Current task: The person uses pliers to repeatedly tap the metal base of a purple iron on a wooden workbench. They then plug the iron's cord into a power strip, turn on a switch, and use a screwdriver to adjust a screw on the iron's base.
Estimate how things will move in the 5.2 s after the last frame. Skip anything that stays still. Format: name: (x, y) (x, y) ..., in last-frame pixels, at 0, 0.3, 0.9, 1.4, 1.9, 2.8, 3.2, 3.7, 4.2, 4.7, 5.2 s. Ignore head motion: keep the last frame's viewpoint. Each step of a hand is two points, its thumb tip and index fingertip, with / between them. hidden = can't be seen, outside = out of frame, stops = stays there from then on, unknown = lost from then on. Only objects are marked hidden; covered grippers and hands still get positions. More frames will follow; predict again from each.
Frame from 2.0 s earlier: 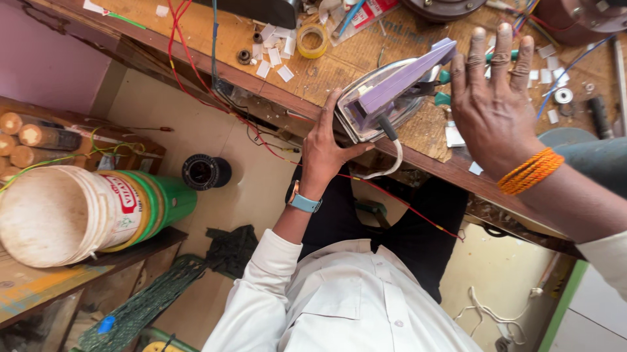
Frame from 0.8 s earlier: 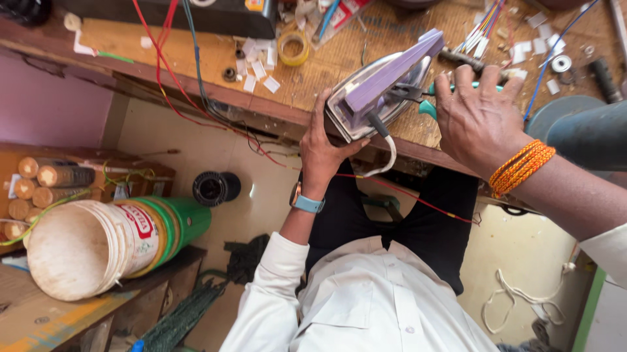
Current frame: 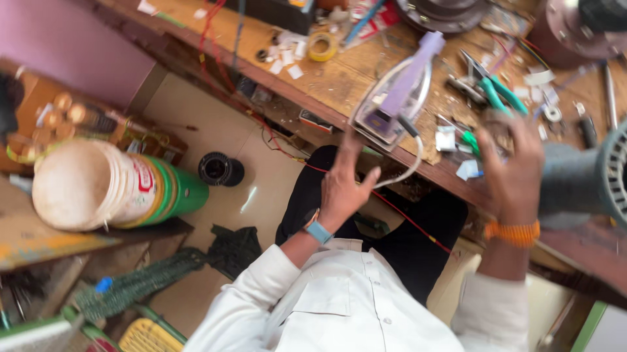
white power cord with plug: (409, 171) (405, 174) (442, 203) (396, 204) (419, 207) (368, 194) (364, 225) (330, 218) (336, 212) (327, 178) (314, 195)
left hand: (380, 171)/(355, 133) (367, 193)/(365, 174) (414, 229)/(421, 227) (353, 214)/(370, 205) (376, 196)/(400, 195) (340, 177)/(372, 170) (292, 174)/(321, 165) (140, 124)/(155, 117) (258, 137)/(266, 141) (379, 248)/(400, 209) (298, 86)/(294, 55)
right hand: (484, 136)/(496, 127) (448, 235)/(445, 224) (412, 236)/(420, 223) (420, 248)/(423, 236) (389, 216)/(390, 207) (486, 285)/(497, 263) outside outside outside (402, 242)/(389, 237) (445, 212)/(419, 203)

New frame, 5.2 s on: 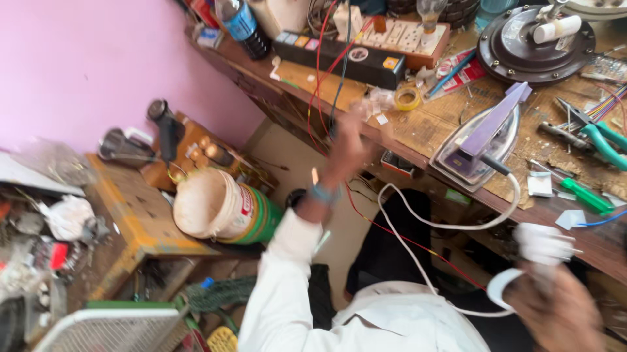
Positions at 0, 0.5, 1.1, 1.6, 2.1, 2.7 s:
white power cord with plug: (397, 235) (393, 225) (394, 221) (408, 233) (424, 261) (380, 217)
red wire with orange connector: (353, 205) (355, 198) (348, 148) (358, 192) (377, 224) (377, 224)
left hand: (391, 131)/(389, 107) (377, 33)/(381, 17) (366, 11)/outside (331, 176)/(331, 160) (422, 234)/(434, 195) (337, 157)/(325, 137)
right hand: (554, 273)/(519, 259) (598, 284)/(580, 274) (592, 266)/(575, 262) (548, 242)/(526, 238) (450, 229)/(434, 227) (511, 249)/(499, 239)

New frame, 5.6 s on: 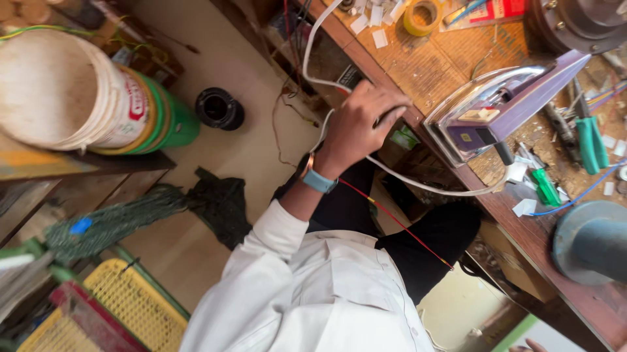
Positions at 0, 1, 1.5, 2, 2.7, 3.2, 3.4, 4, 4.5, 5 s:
purple clothes iron: (500, 108) (502, 107) (492, 108) (492, 108) (562, 88) (567, 126) (582, 125) (560, 136) (534, 131) (553, 114)
left hand: (401, 112)/(405, 102) (466, 154)/(463, 110) (431, 134)/(433, 94) (384, 150)/(385, 144) (441, 141)/(480, 114) (435, 108)/(442, 88) (398, 104)/(433, 114) (537, 46)/(577, 30) (478, 94)/(500, 96) (582, 34)/(593, 5)
right hand: (516, 334)/(513, 332) (498, 327)/(495, 325) (507, 322)/(502, 319) (561, 64)/(623, 45) (604, 96)/(620, 72) (619, 159)/outside outside (611, 174)/(618, 124) (595, 154)/(604, 106) outside/(609, 109)

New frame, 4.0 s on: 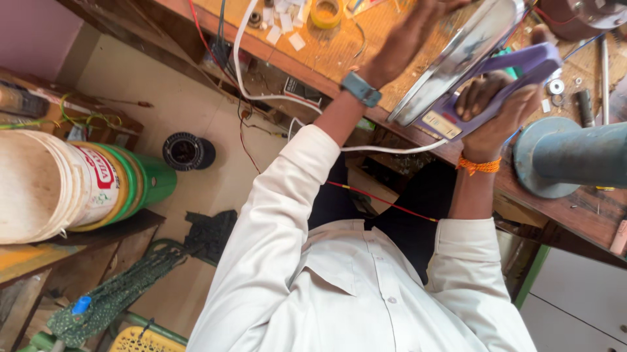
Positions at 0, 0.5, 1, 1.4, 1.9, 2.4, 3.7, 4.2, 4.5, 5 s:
purple clothes iron: (480, 73) (453, 76) (469, 56) (464, 55) (467, 67) (444, 70) (420, 66) (411, 68) (420, 71) (422, 71)
left hand: (435, 2)/outside (402, 59)/(425, 55) outside (443, 38)/(445, 6) (446, 108)/(432, 33) (421, 115)/(410, 47) (378, 63)/(393, 47) (439, 6)/outside (399, 91)/(409, 50) outside
right hand: (532, 91)/(524, 46) (506, 79)/(502, 35) (540, 35)/(513, 36) (528, 36)/(505, 47) (527, 68)/(489, 70) (499, 86)/(473, 72) (485, 57)/(462, 55) (465, 70)/(446, 62) (471, 77)/(446, 72) (480, 80)/(460, 54)

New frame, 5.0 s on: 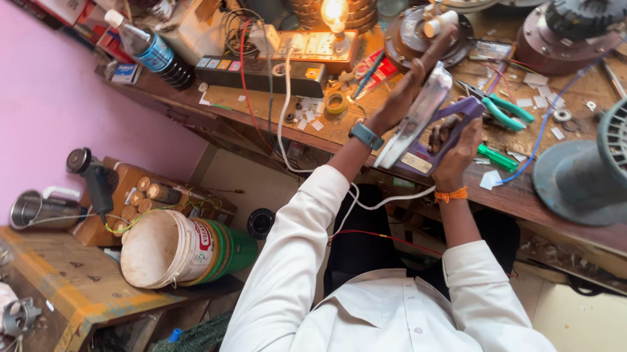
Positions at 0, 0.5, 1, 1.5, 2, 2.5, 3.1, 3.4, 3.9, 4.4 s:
purple clothes iron: (429, 125) (424, 122) (429, 122) (435, 130) (431, 135) (425, 136) (416, 143) (411, 141) stops
white power cord with plug: (299, 171) (299, 171) (299, 171) (309, 162) (328, 160) (340, 154) (366, 149) (374, 151) (377, 142) (356, 147)
left hand: (420, 62)/(448, 34) (379, 141)/(388, 124) (352, 71)/(351, 54) (306, 34)/(295, 27) (297, 31)/(297, 27) (294, 26)/(289, 20) (289, 15)/(291, 24) (290, 19)/(290, 27) (292, 34)/(301, 24) (289, 42)/(277, 33)
right hand: (480, 121)/(459, 106) (473, 118)/(453, 118) (474, 124)/(464, 109) (461, 124)/(462, 112) (454, 125)/(458, 115) (448, 133)/(454, 121) (438, 139)/(453, 126) (437, 136)/(442, 124) (431, 137)/(437, 129) (431, 138)/(438, 130)

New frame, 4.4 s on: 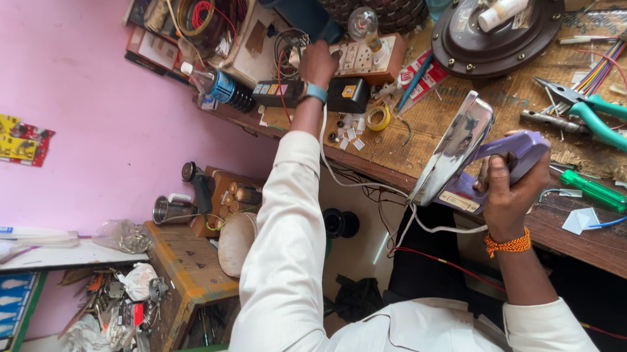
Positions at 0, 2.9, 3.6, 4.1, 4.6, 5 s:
purple clothes iron: (475, 156) (473, 104) stops
white power cord with plug: (382, 187) (309, 203) (329, 197) (338, 193) (357, 186) (357, 185)
left hand: (337, 51)/(325, 44) (342, 16)/(347, 18) (346, 23)/(349, 26) (343, 25)/(346, 26) (341, 34)/(341, 35) (339, 30)/(341, 33)
right hand: (499, 157)/(512, 145) (381, 83)/(385, 73) (368, 90)/(372, 84) (365, 86)/(373, 82) (360, 94)/(357, 67) (363, 93)/(365, 79)

